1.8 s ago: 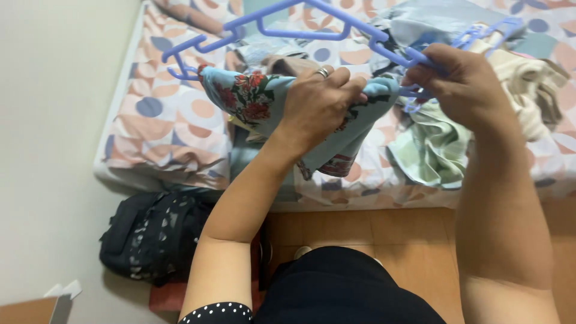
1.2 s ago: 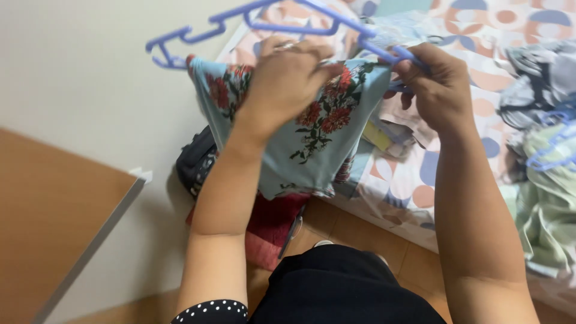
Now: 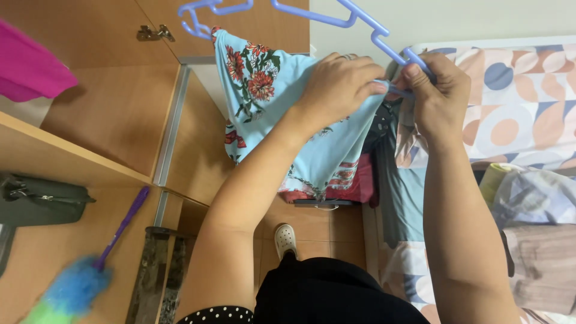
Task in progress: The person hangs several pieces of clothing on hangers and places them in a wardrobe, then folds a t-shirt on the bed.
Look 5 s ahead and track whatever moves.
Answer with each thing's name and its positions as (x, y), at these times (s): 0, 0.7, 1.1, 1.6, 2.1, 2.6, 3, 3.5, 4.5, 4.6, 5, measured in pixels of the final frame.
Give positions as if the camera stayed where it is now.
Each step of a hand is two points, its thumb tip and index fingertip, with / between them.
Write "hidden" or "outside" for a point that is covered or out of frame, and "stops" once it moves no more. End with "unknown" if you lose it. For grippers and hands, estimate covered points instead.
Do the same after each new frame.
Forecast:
light blue floral garment: (292, 117) (301, 109) (284, 87) (317, 83) (316, 105) (328, 110) (329, 118) (331, 120) (340, 138) (341, 138) (370, 134)
blue plastic hanger: (311, 16) (290, 24) outside (419, 16) (325, 5) (323, 18) (330, 24) (338, 24) (374, 44) (372, 43) (368, 40)
left hand: (384, 89)/(383, 78) (389, 92)/(386, 66) (392, 81)/(388, 56) (269, 38)/(235, 24) (289, 58)/(274, 61) (281, 55)/(284, 60) (291, 73)/(291, 65) (360, 138)/(340, 87) (319, 99)/(318, 99) (327, 102)/(329, 102) (354, 148)/(351, 140)
right hand: (407, 65)/(405, 70) (386, 62)/(393, 64) (394, 48)/(398, 47) (432, 31)/(428, 33) (405, 59)/(403, 59) (405, 66)/(404, 66) (410, 71)/(408, 71) (410, 78)/(408, 80) (429, 103)/(425, 106) (430, 101)/(426, 105) (436, 98)/(433, 95)

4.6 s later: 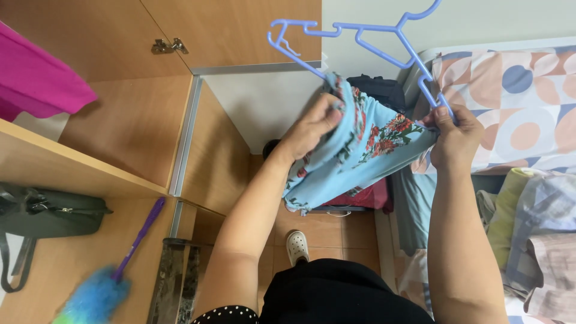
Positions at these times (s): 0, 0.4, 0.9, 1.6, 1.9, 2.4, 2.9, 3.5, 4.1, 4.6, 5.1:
light blue floral garment: (351, 144) (380, 140) (385, 157) (368, 155) (357, 144) (360, 149) (352, 149) (366, 144) (363, 160) (355, 175) (360, 184)
blue plastic hanger: (380, 50) (376, 48) (357, 66) (356, 74) (363, 51) (356, 47) (356, 55) (361, 45) (366, 54) (332, 97) (337, 104)
left hand: (338, 109)/(340, 110) (365, 154)/(361, 146) (385, 138)/(396, 100) (375, 132)/(379, 120) (337, 120)/(331, 103) (338, 130)/(326, 126) (321, 115)/(324, 115) (343, 138)/(344, 141) (366, 161)/(363, 158) (356, 149)/(365, 144) (377, 177)/(379, 168)
right hand: (439, 106)/(435, 110) (445, 103)/(442, 100) (430, 116)/(431, 107) (376, 142)/(383, 139) (383, 136)/(387, 128) (392, 128)/(395, 120) (387, 124)/(389, 119) (393, 120)/(396, 114) (410, 126)/(413, 120) (393, 133)/(390, 131) (375, 152)/(383, 154)

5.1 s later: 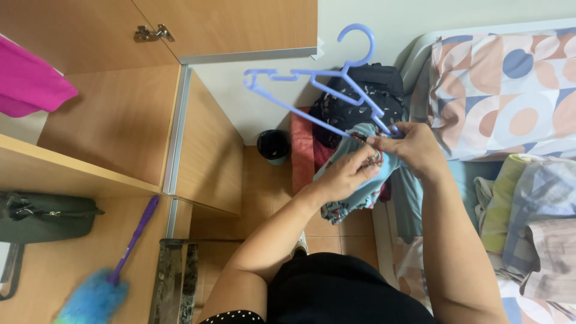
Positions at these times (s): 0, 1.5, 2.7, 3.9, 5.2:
light blue floral garment: (358, 176) (363, 148) (337, 132) (301, 137) (273, 112)
blue plastic hanger: (333, 92) (358, 76) (342, 74) (304, 85) (283, 55)
left hand: (377, 168)/(378, 159) (313, 85)/(312, 90) (336, 98)/(339, 91) (248, 83)/(230, 77) (205, 64)/(188, 55)
right hand: (374, 142)/(382, 143) (417, 119)/(417, 116) (404, 115)/(407, 116) (374, 128)/(375, 119) (338, 84)/(339, 76)

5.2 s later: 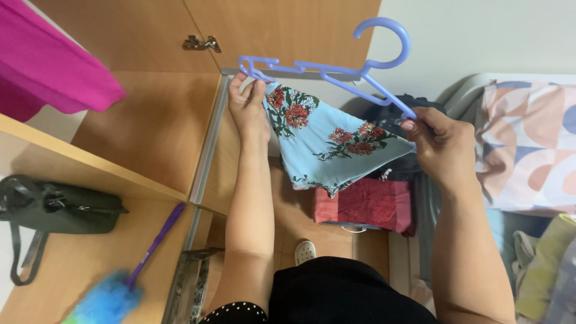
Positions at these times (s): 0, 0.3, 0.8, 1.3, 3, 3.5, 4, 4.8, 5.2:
light blue floral garment: (326, 140) (298, 131) (256, 111) (254, 84) outside hidden outside (151, 63) hidden
blue plastic hanger: (347, 86) (317, 73) (286, 54) (237, 21) hidden hidden hidden hidden hidden
left hand: (262, 82)/(246, 71) (253, 86)/(218, 56) (203, 74)/(179, 62) (158, 61)/(162, 62) outside unknown
right hand: (405, 123)/(407, 115) (377, 102)/(379, 94) (345, 78)/(348, 74) (334, 35)/(319, 27) unknown

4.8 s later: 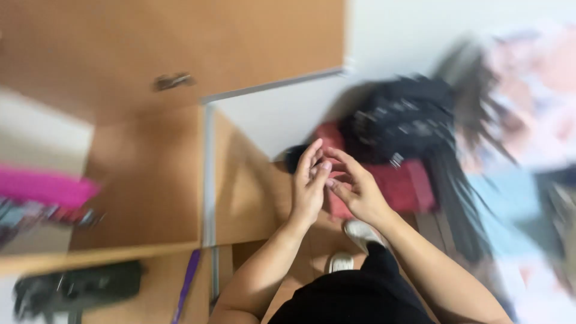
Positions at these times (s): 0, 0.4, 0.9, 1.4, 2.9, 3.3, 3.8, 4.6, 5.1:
left hand: (330, 163)/(322, 142) (478, 260)/(488, 238) outside outside outside outside outside outside outside
right hand: (329, 182)/(329, 149) (482, 286)/(524, 262) outside outside outside outside outside outside outside

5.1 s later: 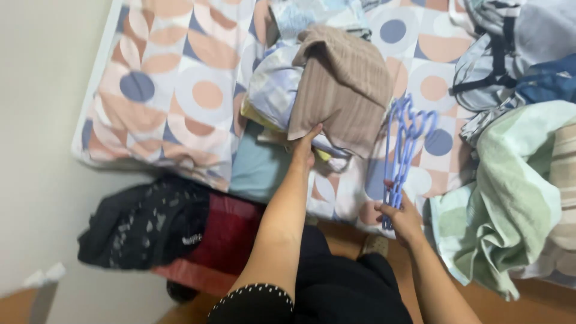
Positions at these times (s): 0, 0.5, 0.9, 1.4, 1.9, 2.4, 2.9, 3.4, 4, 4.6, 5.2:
bunch of blue plastic hangers: (402, 153) (413, 148) (389, 166) (484, 85) (417, 94) (438, 97) (433, 138) (440, 126) stops
brown striped towel: (342, 90) (365, 48) (386, 10) hidden hidden hidden hidden hidden hidden hidden hidden
blue and white plaid cloth: (275, 86) (401, 19) (532, 6) stops
purple and yellow zigzag cloth: hidden (367, 53) outside stops
pastel green and yellow cloth: (385, 122) (385, 122) (311, 114) (421, 34) (449, 9) stops
mustard yellow folded garment: hidden (254, 92) (273, 56) outside (374, 3) stops
royal blue folded garment: hidden (253, 105) (253, 105) (253, 105) (274, 97) (345, 137) (361, 152) (370, 138) (394, 117) (362, 128) (362, 128)
cream garment: hidden hidden hidden (338, 65) (338, 65) (338, 65) (338, 65) (350, 53) outside (292, 18) (340, 146)
left hand: (322, 126)/(314, 122) (305, 69)/(289, 57) (306, 108)/(301, 108) outside (269, 90)/(248, 98) (320, 140)/(316, 140) (340, 93)/(341, 90) (341, 79)/(334, 64) outside outside (344, 111)/(346, 79)
right hand: (377, 208)/(385, 185) (365, 187)/(383, 171) (355, 204)/(367, 184) (409, 149)/(432, 118) (367, 175)/(384, 158) (377, 157)/(393, 150) (394, 188)/(412, 185) (367, 158)/(389, 154) (389, 141)/(397, 134) (349, 80)/(350, 65) (370, 88)/(372, 77)

